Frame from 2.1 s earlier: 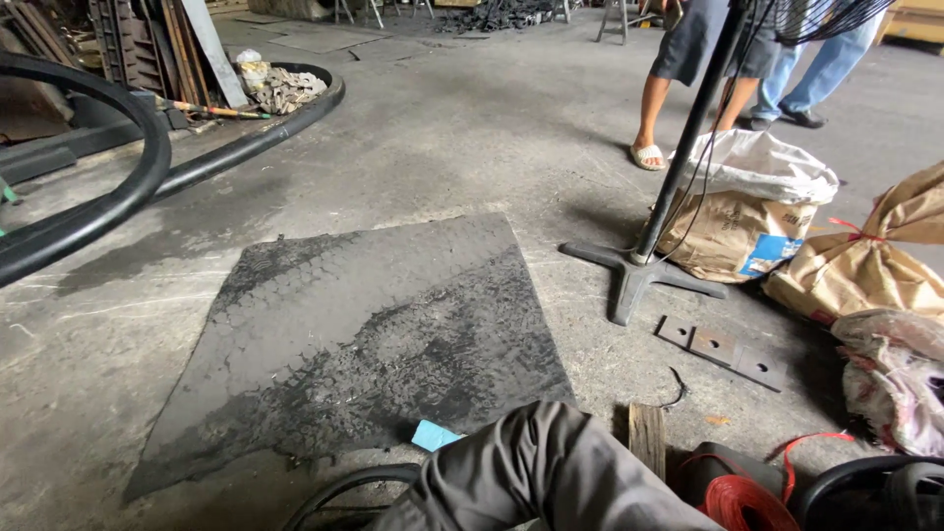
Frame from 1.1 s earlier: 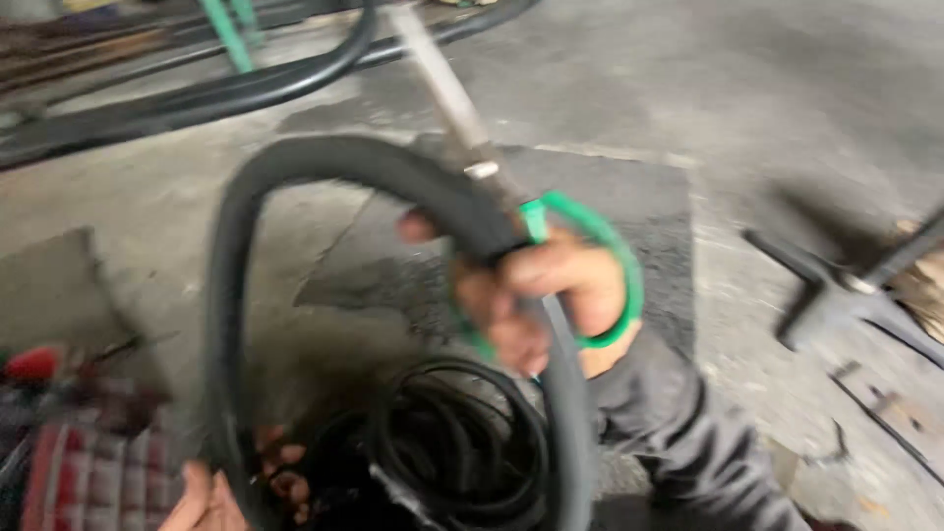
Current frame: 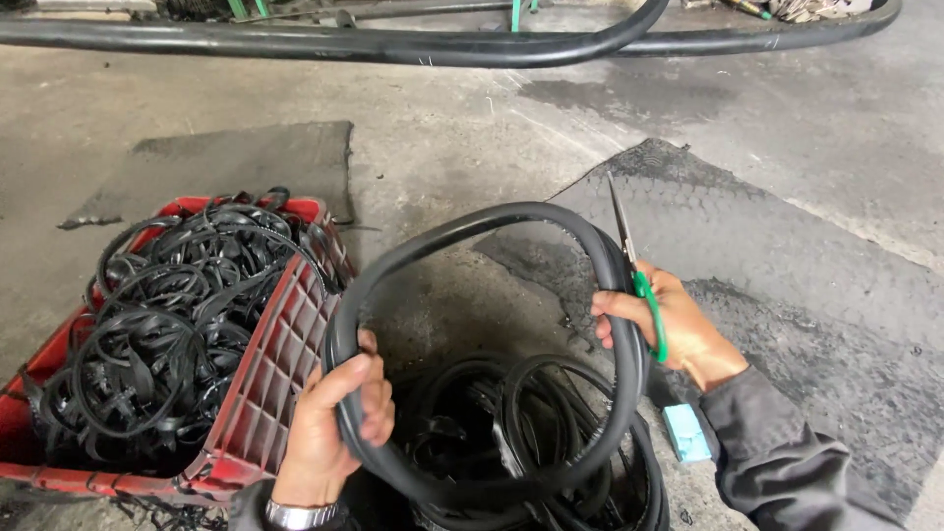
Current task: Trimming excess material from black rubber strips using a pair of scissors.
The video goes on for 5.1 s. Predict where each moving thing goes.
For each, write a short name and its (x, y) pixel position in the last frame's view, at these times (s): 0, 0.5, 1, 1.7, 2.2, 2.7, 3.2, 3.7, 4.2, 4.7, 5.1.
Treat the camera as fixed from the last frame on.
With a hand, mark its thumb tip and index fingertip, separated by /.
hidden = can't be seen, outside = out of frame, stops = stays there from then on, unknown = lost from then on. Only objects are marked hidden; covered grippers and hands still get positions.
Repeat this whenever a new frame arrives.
green-handled scissors: (637, 277) (669, 270) (643, 301) (546, 447) (510, 487) (519, 509) outside outside stops
black rubber ring: (484, 354) (471, 319) (487, 342) (436, 401) (434, 423) (392, 492) (374, 504) (373, 509) (373, 511) (372, 510) (375, 503)
left hand: (353, 355)/(370, 346) (314, 348)/(302, 339) (360, 344)/(341, 336) (348, 371)/(340, 351) (354, 430)/(394, 413) (299, 486)/(359, 448) (287, 507)/(347, 453) (283, 508)/(342, 453) (284, 510)/(343, 456) (288, 512)/(350, 461) (301, 511)/(365, 464)
right hand: (597, 298)/(597, 285) (638, 272)/(649, 270) (612, 321)/(611, 285) (521, 505)/(514, 425) (507, 529)/(499, 446) outside/(502, 478) outside/(523, 512) outside/(501, 504) outside/(492, 517) stops

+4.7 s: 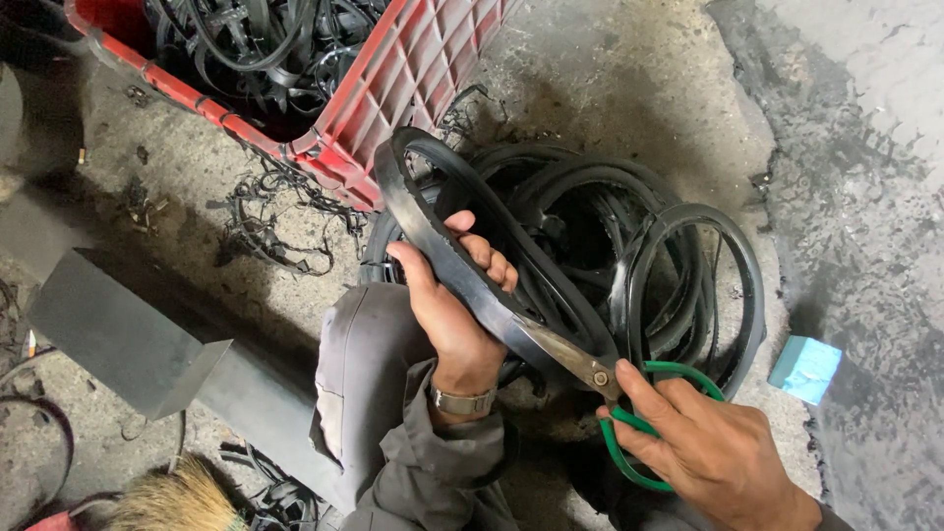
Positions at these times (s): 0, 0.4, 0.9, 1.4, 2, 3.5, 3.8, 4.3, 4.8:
black rubber ring: (478, 288) (483, 281) (496, 270) (502, 267) (505, 269) (512, 287) stops
left hand: (386, 247)/(467, 221) (399, 251)/(482, 232) (430, 256)/(510, 245) (442, 256)/(521, 245) (451, 265)/(529, 252) (418, 230)/(497, 241) (419, 246)/(488, 242) (427, 257)/(500, 254) (442, 267)/(508, 266)
right hand: (606, 425)/(621, 362) (605, 423)/(622, 362) (604, 418)/(623, 355) (610, 410)/(619, 371) (608, 416)/(607, 406) (623, 416)/(624, 399) (621, 421)/(635, 357) (619, 429)/(620, 398) (616, 428)/(616, 384)

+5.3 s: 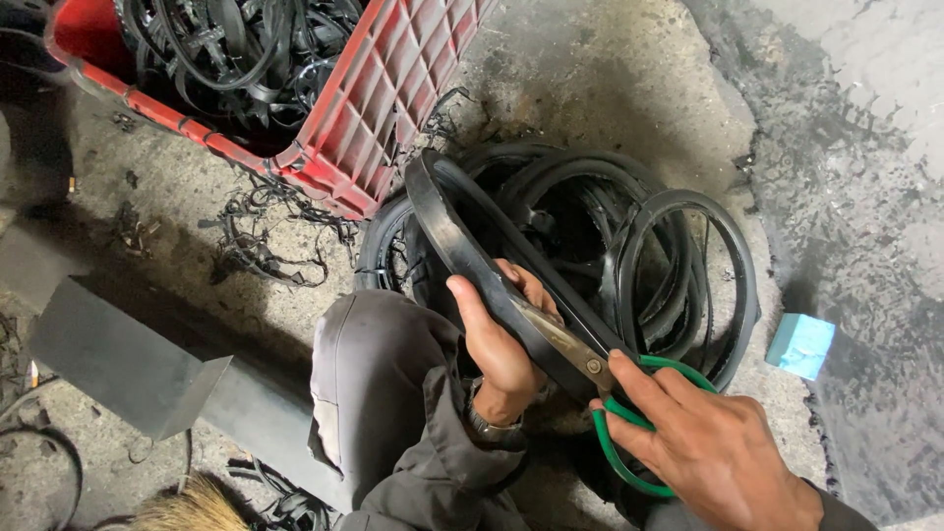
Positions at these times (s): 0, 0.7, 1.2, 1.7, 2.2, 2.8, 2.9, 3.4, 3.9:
green-handled scissors: (597, 370) (617, 348) (586, 385) (605, 387) (599, 389) (590, 384) (592, 381) stops
black rubber ring: (499, 283) (524, 271) (474, 309) (464, 316) (466, 309) (477, 301) stops
left hand: (449, 280)/(515, 279) (509, 290)/(571, 296) (349, 237)/(436, 224) (334, 254)/(409, 234) (353, 259)/(424, 240) (388, 269)/(457, 253) (386, 269)/(457, 251) (388, 273)/(460, 252) (379, 274)/(453, 250)
right hand: (609, 422)/(608, 357) (622, 401)/(628, 329) (600, 432)/(592, 362) (622, 430)/(615, 362) (618, 437)/(613, 371) (608, 439)/(602, 361) (610, 433)/(607, 362) (617, 432)/(613, 367) (620, 424)/(616, 358)

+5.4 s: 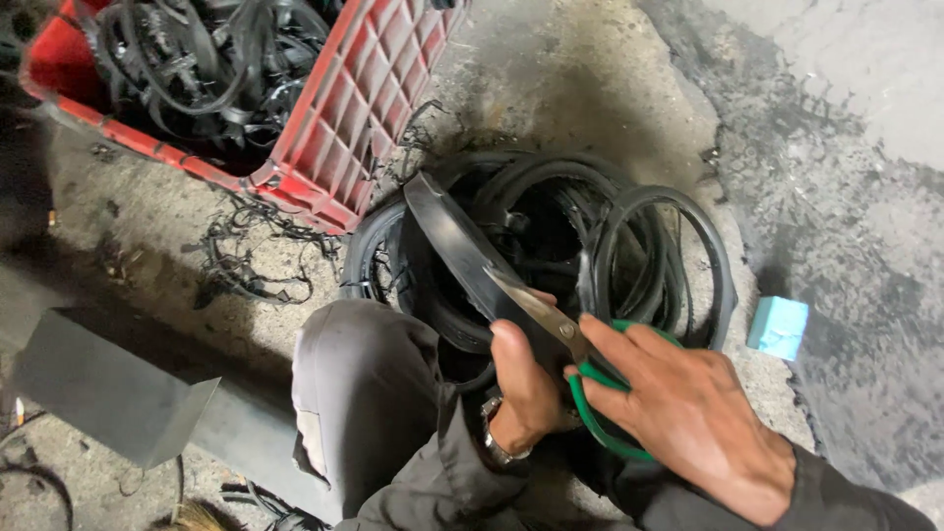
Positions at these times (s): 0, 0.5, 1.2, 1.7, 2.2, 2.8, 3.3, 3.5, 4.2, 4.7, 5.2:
green-handled scissors: (572, 335) (594, 355) (562, 369) (580, 397) (577, 397) (575, 401) (556, 383) (553, 380) (557, 381) (561, 378) (565, 367)
black rubber ring: (490, 273) (463, 308) (460, 298) (483, 329) (423, 353) (390, 365) (415, 330) (416, 330) (422, 320) (428, 309) (450, 299)
left hand: (486, 328)/(542, 299) (367, 286)/(442, 257) (393, 301)/(460, 273) (344, 267)/(423, 234) (272, 276)/(356, 269) (212, 304)/(314, 291) (284, 285)/(363, 275) (297, 287)/(374, 278) (331, 296)/(406, 287) (364, 299)/(434, 293) (417, 303)/(480, 304)
right hand: (594, 395)/(575, 360) (614, 398)/(605, 323) (578, 429)/(574, 393) (577, 449)/(572, 384) (590, 440)/(568, 372) (593, 438)/(579, 367) (562, 421)/(560, 354) (556, 422)/(557, 352) (555, 423)/(561, 354) (563, 429)/(569, 356) (571, 424)/(575, 344)

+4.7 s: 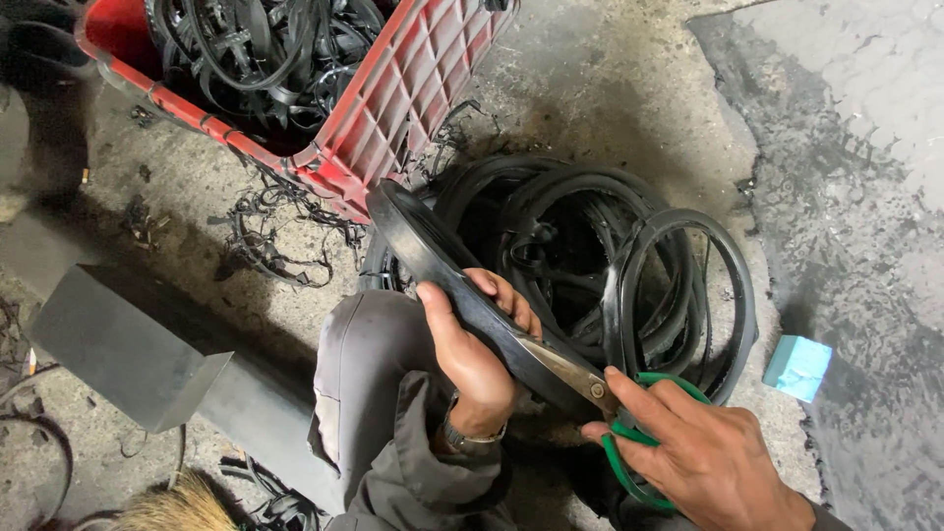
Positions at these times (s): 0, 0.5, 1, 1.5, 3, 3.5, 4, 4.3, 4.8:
green-handled scissors: (602, 394) (606, 383) (614, 369) (616, 384) (597, 393) (599, 388) (598, 386) (596, 382) (601, 373)
black rubber ring: (479, 305) (498, 299) (511, 293) (505, 316) (467, 303) (476, 298) (480, 292) (485, 288) (501, 281)
left hand: (418, 287)/(486, 290) (466, 298)/(528, 308) (503, 312)/(560, 314) (390, 256)/(467, 246) (362, 249)/(434, 240) (386, 252)/(454, 244) (406, 257)/(472, 250) (424, 265)/(489, 260) (466, 281)/(528, 279)
right hand: (598, 446)/(613, 373) (606, 442)/(620, 362) (614, 428)/(617, 368) (608, 437)/(622, 358) (604, 439)/(603, 371) (606, 438)/(605, 368) (609, 442)/(600, 363) (617, 437)/(595, 379) (616, 428)/(599, 368)

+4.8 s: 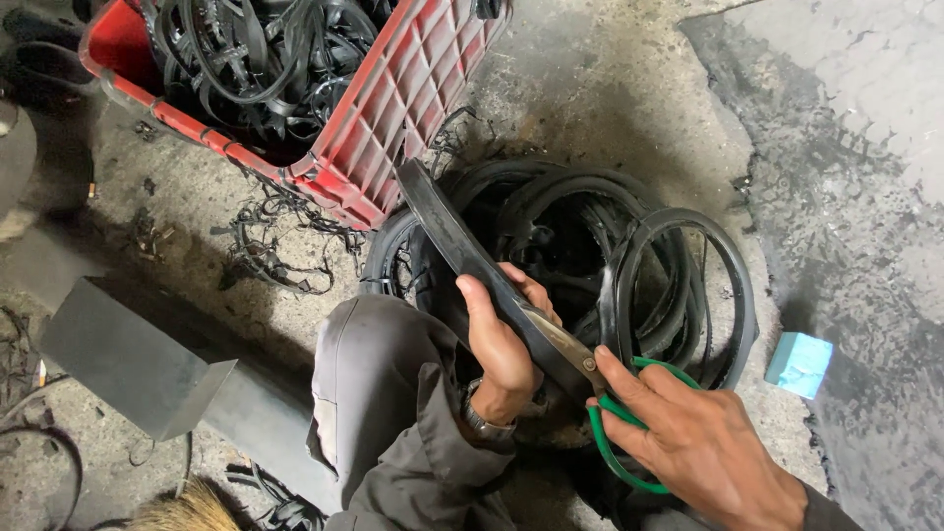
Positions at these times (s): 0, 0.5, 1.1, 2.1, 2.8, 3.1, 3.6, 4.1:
green-handled scissors: (593, 369) (595, 358) (606, 342) (586, 381) (584, 377) (585, 376) (586, 367) (592, 358)
black rubber ring: (493, 280) (503, 276) (515, 274) (460, 294) (476, 286) (480, 284) (490, 279) (498, 272)
left hand: (458, 281)/(520, 277) (494, 298)/(548, 292) (544, 322)/(599, 331) (345, 238)/(423, 227) (386, 247)/(457, 241) (402, 252)/(471, 248) (437, 265)/(505, 263) (472, 279)/(533, 276)
right hand: (608, 423)/(591, 364) (618, 415)/(595, 382) (618, 393)/(608, 329) (591, 426)/(589, 357) (593, 425)/(583, 355) (592, 426)/(583, 354) (593, 419)/(588, 346) (600, 410)/(589, 352)

